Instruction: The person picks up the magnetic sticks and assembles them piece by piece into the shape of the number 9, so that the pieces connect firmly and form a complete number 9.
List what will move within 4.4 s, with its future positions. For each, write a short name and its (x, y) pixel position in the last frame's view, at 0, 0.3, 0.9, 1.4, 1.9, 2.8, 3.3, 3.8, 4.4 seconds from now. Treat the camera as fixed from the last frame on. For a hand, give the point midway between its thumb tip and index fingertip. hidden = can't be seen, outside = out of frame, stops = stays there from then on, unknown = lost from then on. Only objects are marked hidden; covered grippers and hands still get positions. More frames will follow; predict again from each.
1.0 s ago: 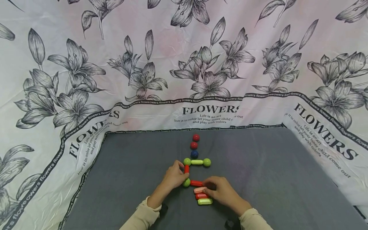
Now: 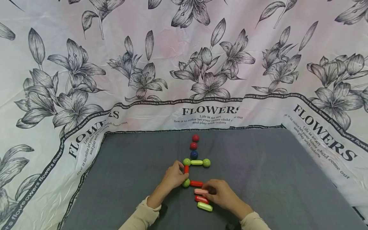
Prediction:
pink magnetic stick: (201, 192) (202, 188) (206, 181) (208, 177) (209, 175) (209, 172) (212, 172) (207, 173) (205, 174)
left hand: (189, 170) (189, 172) (190, 165) (201, 160) (202, 163) (202, 165) stops
right hand: (204, 191) (205, 188) (210, 182) (211, 179) (212, 176) (212, 173) (214, 173) (209, 174) (207, 175)

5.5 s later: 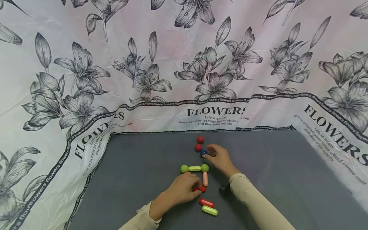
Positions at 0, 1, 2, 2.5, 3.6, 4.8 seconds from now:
blue magnetic ball: (204, 153) (202, 153) (206, 157) (209, 170) (209, 192) (208, 192)
right hand: (207, 151) (204, 153) (208, 157) (211, 170) (209, 191) (208, 192)

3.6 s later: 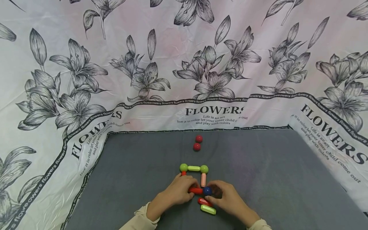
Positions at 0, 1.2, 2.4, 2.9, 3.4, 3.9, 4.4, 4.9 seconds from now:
right hand: (208, 190) (207, 191) (203, 179) (202, 179) (202, 178) (203, 179) stops

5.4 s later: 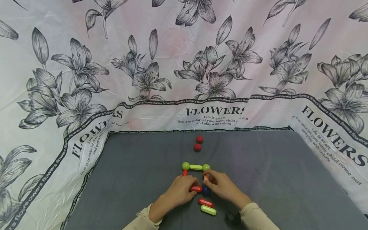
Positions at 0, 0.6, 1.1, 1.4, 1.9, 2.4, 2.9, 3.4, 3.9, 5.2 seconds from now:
red magnetic stick: (206, 203) (206, 203) (205, 202) (205, 202) (211, 195) (212, 193) (207, 194) (204, 195) stops
right hand: (206, 178) (217, 188) (212, 200) (209, 201) (214, 197) (215, 197) (209, 200) (206, 199) (210, 153) (202, 137)

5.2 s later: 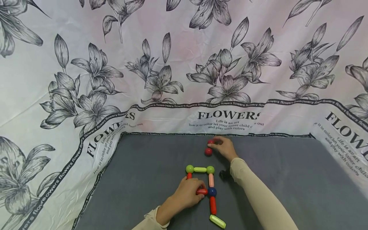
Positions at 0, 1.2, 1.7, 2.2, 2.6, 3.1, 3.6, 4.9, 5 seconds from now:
pink magnetic stick: (211, 180) (211, 180) (210, 179) (206, 175) stops
blue magnetic ball: (212, 192) (212, 192) (211, 192) (208, 187) stops
red magnetic stick: (213, 205) (213, 205) (211, 205) (208, 199) stops
lime green magnetic stick: (217, 221) (217, 221) (217, 221) (217, 221) (217, 221) (217, 221) (217, 221) (216, 214) (213, 213)
red magnetic ball: (211, 143) (225, 178) (221, 206) (213, 210) (208, 214) (209, 212) (208, 213) (206, 215) (206, 215)
green and red magnetic stick-and-ball assembly: (195, 179) (193, 179) (194, 179) (191, 175) stops
left hand: (207, 192) (211, 190) (214, 191) (211, 187) (211, 186) (210, 186) (210, 187) (212, 202) (212, 207)
right hand: (213, 141) (227, 177) (221, 204) (215, 208) (210, 211) (211, 209) (210, 211) (221, 214) (219, 213)

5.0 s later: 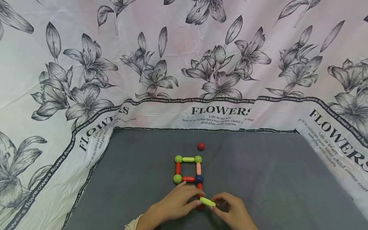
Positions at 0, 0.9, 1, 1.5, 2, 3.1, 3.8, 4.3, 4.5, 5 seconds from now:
lime green magnetic stick: (208, 202) (181, 203) (181, 204) (184, 205) stops
left hand: (206, 198) (184, 204) (184, 205) (187, 207) (189, 205) (193, 159) (206, 142) (206, 146) stops
right hand: (212, 203) (202, 203) stops

